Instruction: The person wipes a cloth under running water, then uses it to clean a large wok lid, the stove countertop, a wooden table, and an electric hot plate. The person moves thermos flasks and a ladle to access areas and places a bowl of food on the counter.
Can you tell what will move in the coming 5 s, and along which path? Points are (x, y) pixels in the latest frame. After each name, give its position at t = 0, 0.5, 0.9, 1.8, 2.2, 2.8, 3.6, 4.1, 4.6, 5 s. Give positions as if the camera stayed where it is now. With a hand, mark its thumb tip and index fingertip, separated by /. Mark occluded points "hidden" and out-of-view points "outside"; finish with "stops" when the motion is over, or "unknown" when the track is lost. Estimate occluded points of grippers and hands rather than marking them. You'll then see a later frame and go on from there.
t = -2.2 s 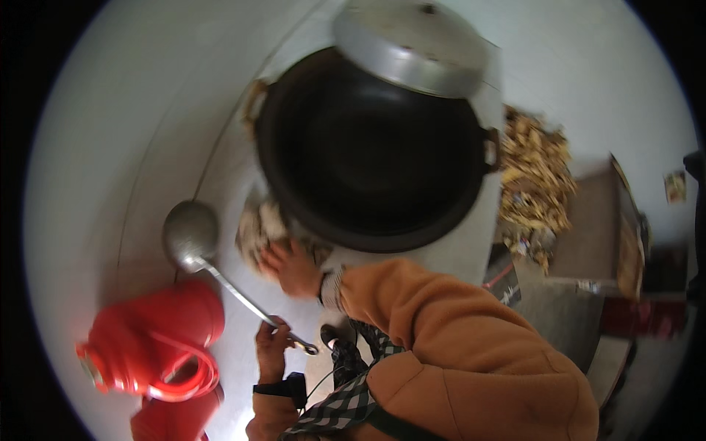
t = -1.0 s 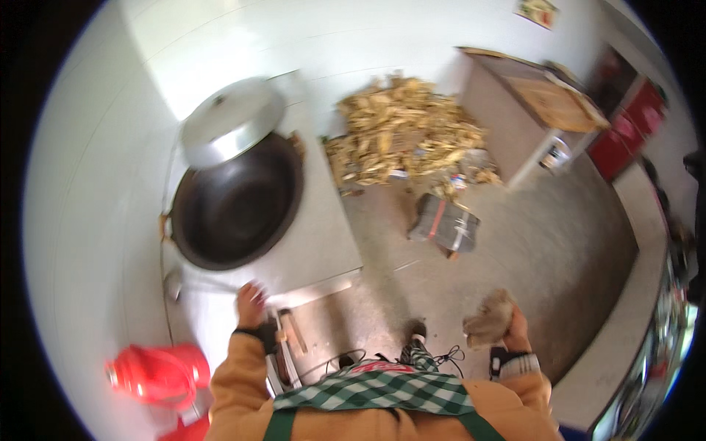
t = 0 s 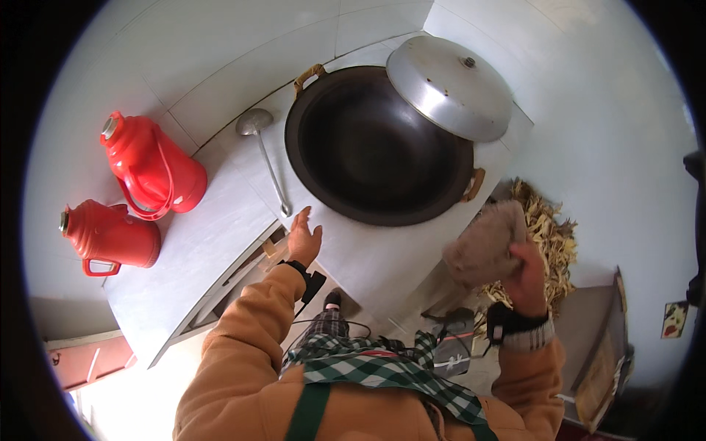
grey-brown wiping rag: (485, 245) (372, 151) (349, 194) (396, 208) (295, 135) (388, 110) (327, 134) (406, 140) (375, 260) (409, 144)
left hand: (317, 229)/(308, 209) (325, 235)/(308, 215) (327, 242)/(308, 224) (328, 246)/(309, 226) (330, 248)/(310, 231) (329, 246)/(309, 229) (326, 246)/(306, 227) (322, 243)/(305, 221) (324, 234)/(308, 212) (327, 240)/(309, 218)
right hand: (510, 250)/(505, 222) (388, 160)/(390, 145) (361, 207)/(348, 200) (403, 215)/(401, 215) (298, 143)/(294, 132) (373, 112)/(386, 102) (323, 153)/(323, 136) (413, 151)/(407, 139) (376, 237)/(362, 238) (408, 154)/(413, 143)

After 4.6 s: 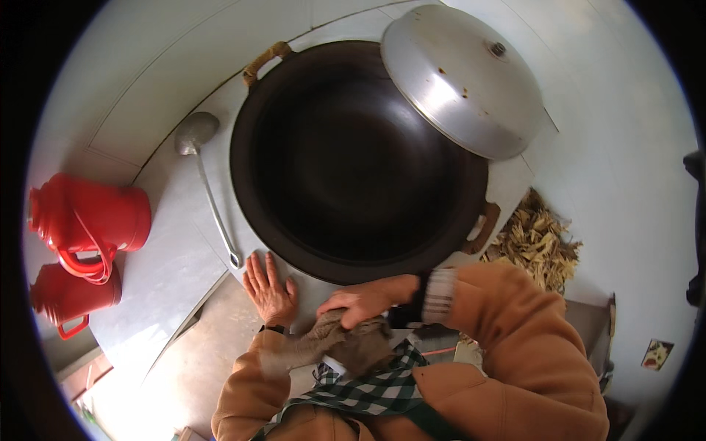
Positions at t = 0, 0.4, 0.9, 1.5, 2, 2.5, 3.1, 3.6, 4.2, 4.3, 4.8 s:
grey-brown wiping rag: (342, 344) (405, 143) (300, 241) (424, 432) outside outside (564, 437) (548, 404) (551, 426) (552, 429) (564, 392)
left hand: (288, 280)/(267, 254) (292, 287)/(268, 260) (285, 282)/(264, 255) (340, 302)/(339, 276) outside outside (568, 434)/(569, 432) (551, 414)/(552, 412) (553, 417)/(555, 414) (551, 422)/(552, 419) (544, 433)/(543, 432)
right hand: (345, 315)/(327, 310) (402, 157)/(410, 141) (321, 258)/(305, 240) (441, 437)/(437, 428) outside outside outside/(557, 440) (543, 413)/(554, 405) (549, 426)/(553, 426) (551, 428)/(554, 429) (557, 405)/(563, 398)

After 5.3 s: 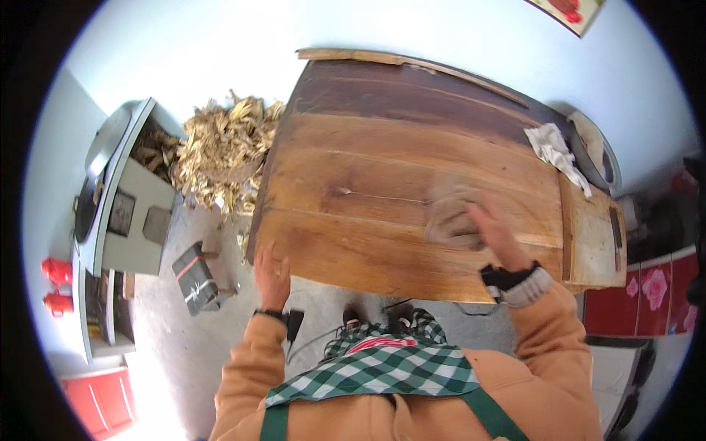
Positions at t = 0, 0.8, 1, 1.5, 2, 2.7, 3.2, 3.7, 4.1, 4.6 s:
grey-brown wiping rag: (456, 215) (290, 207) (319, 208) (554, 295) (563, 70) (470, 197) (470, 197) (466, 195) (493, 129) (351, 98)
white cloth: (554, 152) (554, 152) (554, 152) (554, 152) (550, 153) (546, 153) (596, 140) (589, 147) stops
left hand: (285, 261)/(273, 242) (282, 240)/(266, 222) (279, 239)/(265, 221) (280, 234)/(265, 217) (344, 158)/(328, 127) (431, 195)/(421, 169) (384, 197)/(372, 173) (311, 199)/(296, 181) (315, 205)/(297, 186) (313, 204)/(293, 187)
right hand: (467, 213)/(461, 202) (307, 218)/(301, 193) (342, 222)/(335, 196) (559, 280)/(558, 281) (566, 71)/(548, 71) (550, 161)/(550, 159) (616, 132)/(621, 130) (471, 202)/(467, 177) (478, 127)/(482, 119) (352, 102)/(341, 93)

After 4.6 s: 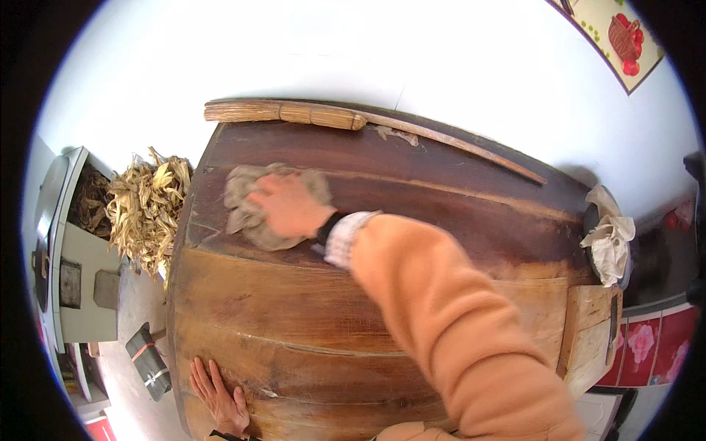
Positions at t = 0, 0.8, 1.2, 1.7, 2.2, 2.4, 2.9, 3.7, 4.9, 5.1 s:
grey-brown wiping rag: (274, 205) (408, 138) (566, 234) (490, 169) (449, 151) (395, 192) (294, 177) (264, 246) (444, 400) (504, 415)
left hand: (237, 387)/(208, 362) (230, 387)/(201, 361) (232, 385)/(200, 358) (232, 386)/(204, 360) (236, 388)/(207, 363) (238, 387)/(210, 362) (245, 388)/(216, 362) (234, 385)/(206, 359) (266, 385)/(244, 361) outside/(395, 428)
right hand: (275, 212)/(258, 195) (415, 156)/(407, 142) (550, 231)/(558, 228) (479, 168)/(483, 151) (428, 167)/(418, 145) (360, 221)/(349, 201) (300, 203)/(277, 194) (276, 287)/(255, 265) (438, 424)/(436, 413) (495, 436)/(498, 427)

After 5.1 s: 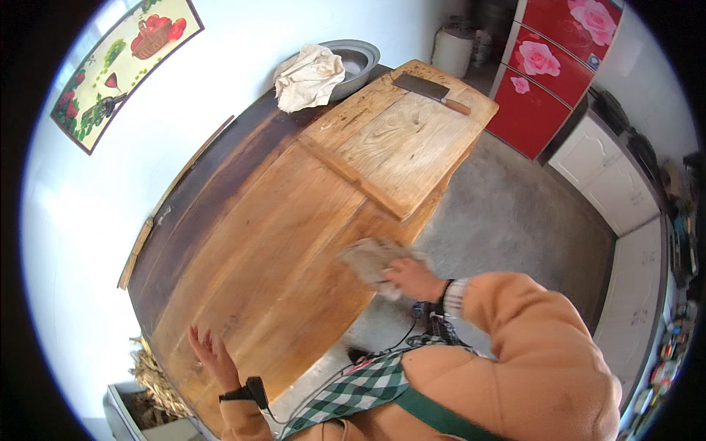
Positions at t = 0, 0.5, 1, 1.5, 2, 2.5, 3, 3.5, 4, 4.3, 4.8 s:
grey-brown wiping rag: (378, 265) (439, 168) (346, 156) (398, 156) (499, 109) (465, 104) (391, 135) (424, 79) hidden hidden hidden
cleaver with wooden handle: (427, 89) (427, 89) (427, 89) (427, 89) (425, 90) (419, 101) (378, 148) (378, 132) (390, 137) stops
wooden cutting board: (399, 138) (399, 138) (399, 138) (399, 138) (399, 138) (399, 138) (399, 138) (399, 138) (403, 134) (402, 138) (412, 146)
left hand: (217, 339)/(192, 327) (344, 281)/(323, 266) (347, 271)/(333, 265) (427, 149)/(416, 138) (455, 114)/(440, 113) (444, 141)/(415, 131) (418, 205)/(384, 197) (406, 185)/(375, 179) (377, 204)/(356, 220) (386, 210)/(367, 227) (405, 229)/(382, 245)
right hand: (401, 285)/(390, 277) (447, 190)/(438, 179) (347, 154)/(335, 152) (413, 167)/(400, 162) (500, 109)/(496, 106) (467, 120)/(457, 113) (402, 153)/(385, 151) (430, 81)/(423, 80) (468, 95)/(462, 101) (467, 95)/(465, 104) (470, 92)/(470, 98)

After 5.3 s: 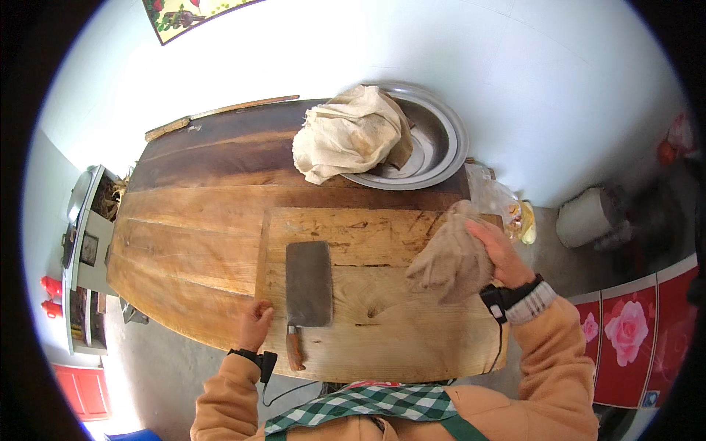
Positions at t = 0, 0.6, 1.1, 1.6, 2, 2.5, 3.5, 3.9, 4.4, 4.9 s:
grey-brown wiping rag: (452, 256) (396, 210) (328, 200) (513, 218) (402, 256) (460, 435) outside outside hidden (616, 438)
metal basin: (399, 136) (389, 134) (372, 129) (372, 129) (372, 129) (372, 129) hidden hidden hidden hidden
left hand: (270, 309)/(267, 303) (269, 308)/(269, 310) (258, 306)/(257, 308) (256, 304)/(256, 307) (256, 298)/(255, 301) (275, 283)/(275, 276) outside outside (592, 438)/(597, 431) (593, 434)/(598, 422)
right hand: (475, 219)/(458, 223) (399, 179)/(394, 185) (325, 221)/(316, 202) (508, 200)/(507, 199) (414, 274)/(407, 261) (487, 427)/(489, 422) outside outside unknown

